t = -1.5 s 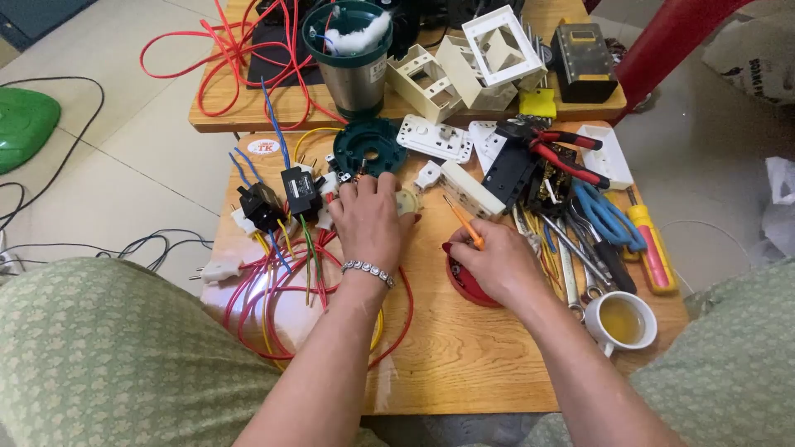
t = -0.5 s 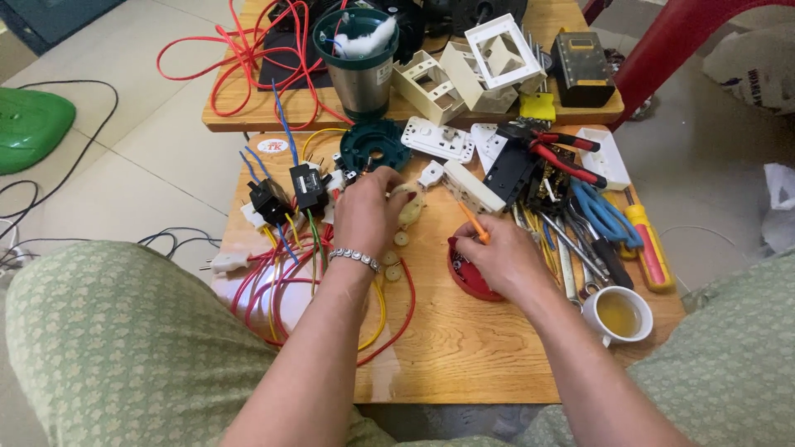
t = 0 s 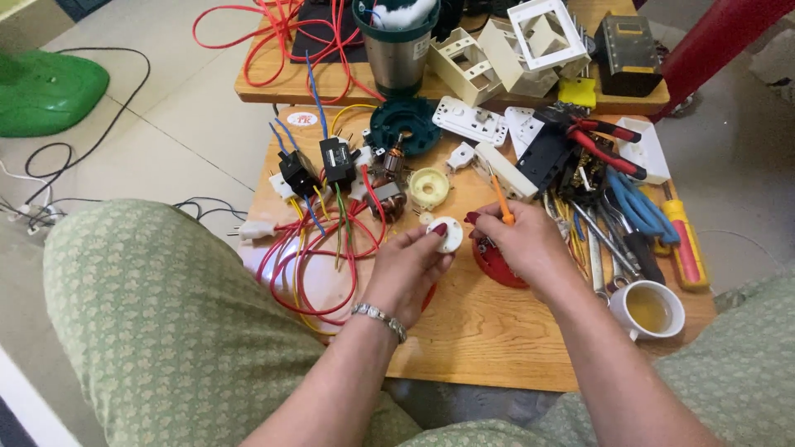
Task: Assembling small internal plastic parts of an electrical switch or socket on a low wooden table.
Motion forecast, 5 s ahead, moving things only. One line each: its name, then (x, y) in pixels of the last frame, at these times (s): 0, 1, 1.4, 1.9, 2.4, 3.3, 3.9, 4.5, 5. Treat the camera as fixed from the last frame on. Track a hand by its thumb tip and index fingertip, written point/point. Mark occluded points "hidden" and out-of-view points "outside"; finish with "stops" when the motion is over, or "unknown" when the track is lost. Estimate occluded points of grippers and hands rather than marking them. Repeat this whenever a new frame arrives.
orange tester screwdriver: (502, 201) (497, 205) (500, 215) (471, 228) (456, 236) hidden hidden hidden (470, 267)
white plastic disc with holes: (445, 235) (452, 222) (442, 210) (411, 193) (363, 196) (364, 193) (372, 196) (390, 195) (427, 220)
left hand: (442, 229)/(432, 231) (444, 229)/(432, 216) (440, 223)/(428, 211) (414, 198)/(404, 193) (366, 193)/(362, 191) (364, 199)/(362, 190) (373, 196)/(368, 193) (391, 199)/(383, 192) (450, 225)/(427, 212)
right hand: (485, 223)/(479, 223) (469, 236)/(463, 209) (474, 232)/(472, 204) (467, 237)/(467, 205) (447, 245)/(449, 227) (434, 250)/(428, 246) (429, 252)/(428, 248) (447, 240)/(448, 235) (463, 235)/(456, 228)

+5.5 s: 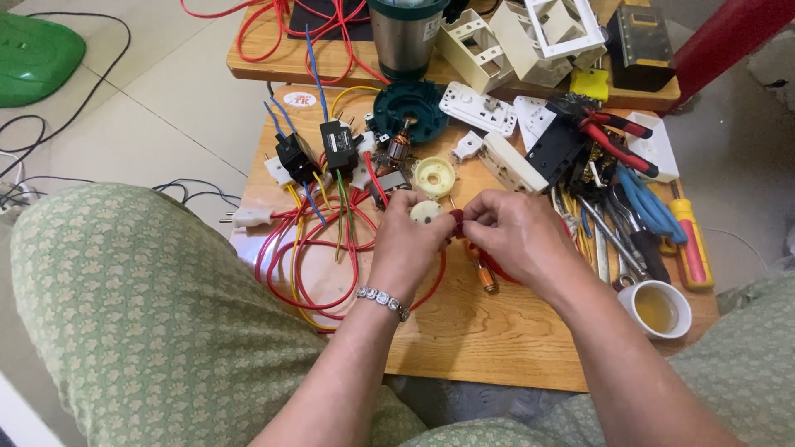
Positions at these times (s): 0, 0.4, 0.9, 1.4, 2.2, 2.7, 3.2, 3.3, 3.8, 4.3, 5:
white plastic disc with holes: (427, 215) (426, 216) (430, 218) (427, 216) (448, 220) (448, 218) (447, 216) (447, 215) (446, 216) (447, 219) (449, 223)
left hand: (449, 222)/(433, 204) (450, 226)/(448, 211) (450, 227)/(450, 211) (451, 219)/(440, 209) (458, 234)/(451, 203) (452, 233)/(454, 206) (449, 230)/(451, 204) (447, 229)/(452, 203) (447, 232)/(452, 204) (448, 235)/(453, 207) (467, 234)/(452, 215)
right hand: (473, 231)/(467, 227) (476, 230)/(470, 228) (472, 233)/(467, 229) (480, 221)/(472, 213) (472, 211)/(469, 211) (470, 216)/(464, 214) (468, 225)/(462, 222) (470, 222)/(462, 220) (472, 219)/(467, 221) (468, 220)/(467, 223) (466, 215)/(471, 214)

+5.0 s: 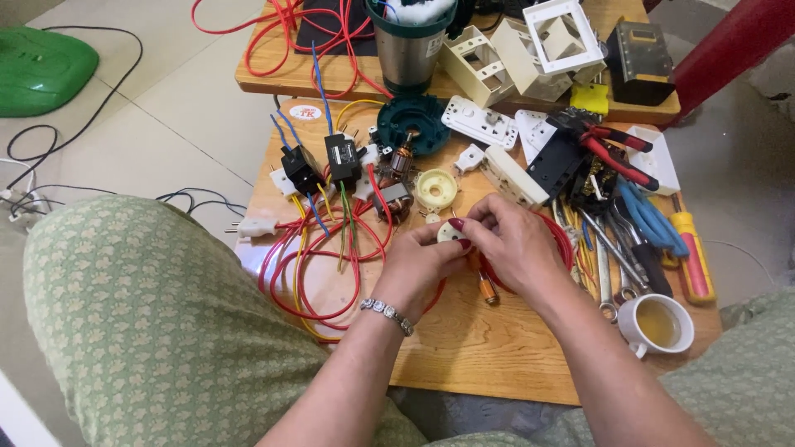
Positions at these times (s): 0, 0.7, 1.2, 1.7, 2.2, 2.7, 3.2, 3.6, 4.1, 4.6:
white plastic disc with holes: (452, 235) (399, 211) (401, 211) (405, 205) (413, 206) (423, 214) (422, 217) (428, 222) (433, 223) (443, 227)
small cream plastic gear: (432, 219) hidden hidden (445, 233) stops
left hand: (470, 247)/(455, 227) (414, 220)/(394, 200) (414, 221)/(395, 202) (419, 213)/(402, 196) (426, 215)/(409, 199) (437, 222)/(419, 205) (435, 224)/(418, 208) (432, 218)/(425, 210) (432, 217)/(428, 212) (441, 228)/(438, 220)
right hand: (469, 227)/(473, 227) (453, 232)/(434, 221) (442, 233)/(428, 220) (444, 257)/(436, 254) (457, 259)/(448, 255) (440, 274)/(440, 264) (449, 257)/(446, 247) (460, 244)/(450, 232) (470, 221)/(465, 212) (465, 225)/(464, 218)

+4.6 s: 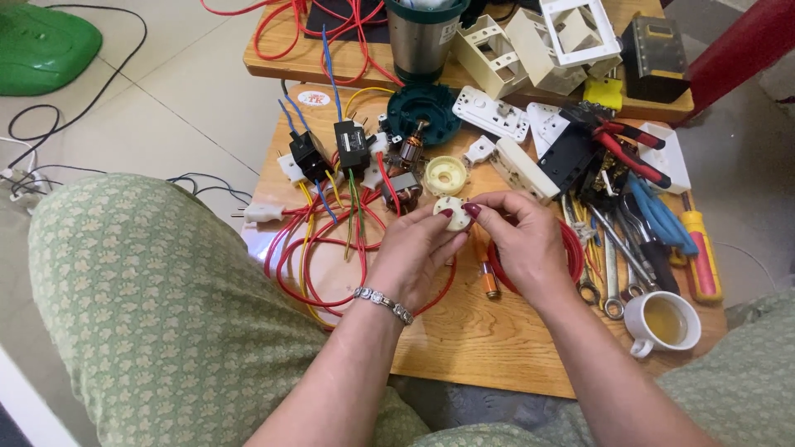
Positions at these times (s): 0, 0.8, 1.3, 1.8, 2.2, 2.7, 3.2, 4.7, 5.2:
white plastic disc with holes: (451, 214) (453, 212) (452, 210) (450, 204) (456, 207) (451, 209) (432, 192) (453, 205) (455, 206)
left hand: (450, 214)/(446, 207) (448, 216)/(444, 206) (446, 209)/(444, 201) (443, 202)/(440, 194) (454, 199)/(450, 194) (429, 197)/(438, 200) (410, 186)/(420, 188) (435, 198)/(439, 196) (439, 195)/(443, 197)
right hand: (474, 213)/(473, 205) (472, 212)/(467, 204) (475, 210)/(471, 199) (453, 235)/(465, 204) (454, 232)/(470, 204) (465, 244)/(464, 196) (451, 266)/(451, 257) (475, 203)/(472, 199) (467, 207)/(467, 201)

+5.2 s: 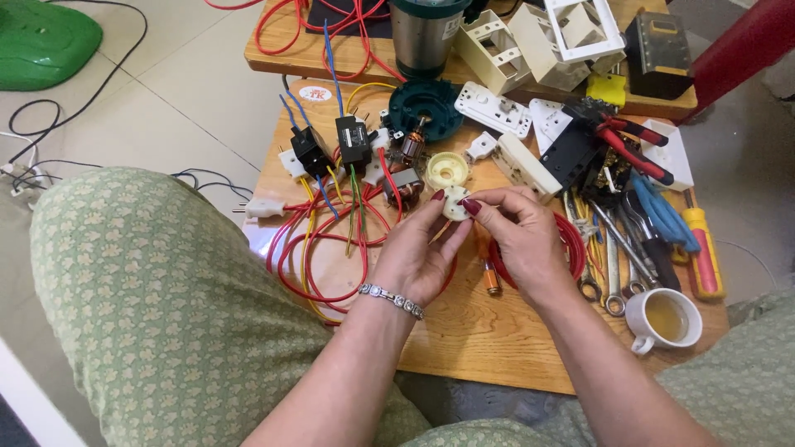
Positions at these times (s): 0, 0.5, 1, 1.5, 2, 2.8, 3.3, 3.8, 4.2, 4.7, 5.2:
white plastic disc with holes: (456, 204) (453, 207) (454, 207) (432, 192) (435, 195) (439, 198) (441, 199) (446, 201) (452, 205) stops
small cream plastic gear: (455, 216) (455, 216) (455, 216) (455, 216) (458, 218) (487, 179) (480, 175) (477, 181) (465, 189) stops
left hand: (440, 193)/(444, 195) (440, 194)/(444, 201) (440, 197)/(442, 203) (413, 187)/(416, 191) (416, 185)/(421, 190) (418, 187)/(427, 192) (421, 191)/(428, 194) (426, 191)/(436, 193) (435, 193)/(442, 195) stops
right hand: (468, 205)/(468, 198) (469, 210)/(467, 204) (469, 214)/(462, 209) (480, 217)/(472, 207) (465, 224)/(458, 216) (504, 180)/(497, 175) (485, 178)/(486, 163) (474, 190)/(480, 170) (465, 200)/(471, 177) stops

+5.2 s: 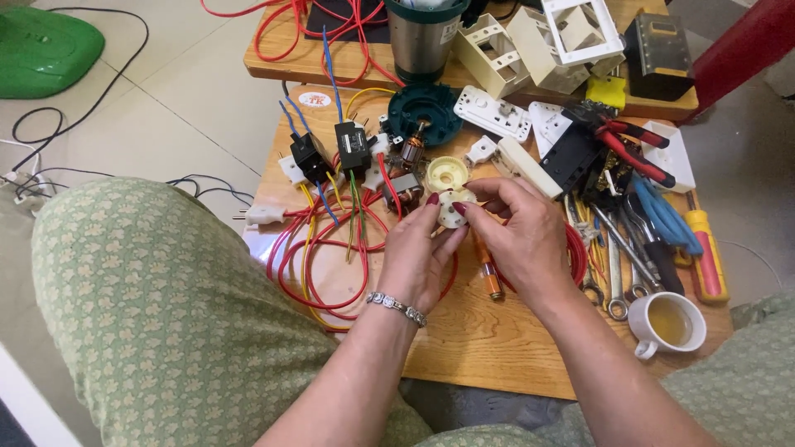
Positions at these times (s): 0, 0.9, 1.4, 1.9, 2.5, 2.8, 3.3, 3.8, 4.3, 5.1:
white plastic disc with holes: (453, 210) (454, 209) (446, 200) (457, 204) (423, 195) (401, 184) (422, 191) (436, 200) (439, 203) (439, 207)
small cream plastic gear: (463, 197) (458, 196) (451, 188) (457, 190) (413, 185) (393, 174) (413, 181) (429, 189) (433, 191) (433, 195)
left hand: (437, 197)/(447, 199) (435, 195)/(444, 200) (428, 194)/(430, 198) (437, 190)/(443, 196) (401, 183)/(412, 186) (379, 167)/(391, 177) (399, 173)/(409, 185) (414, 179)/(424, 189) (418, 179)/(428, 190) (418, 193)/(425, 200)
right hand: (463, 207)/(467, 186) (475, 199)/(478, 177) (468, 209)/(459, 214) (483, 206)/(478, 198) (481, 219)/(470, 208) (450, 237)/(433, 229) (452, 244)/(443, 236) (455, 250)/(455, 232) (455, 249)/(461, 239) (463, 260)/(462, 237)

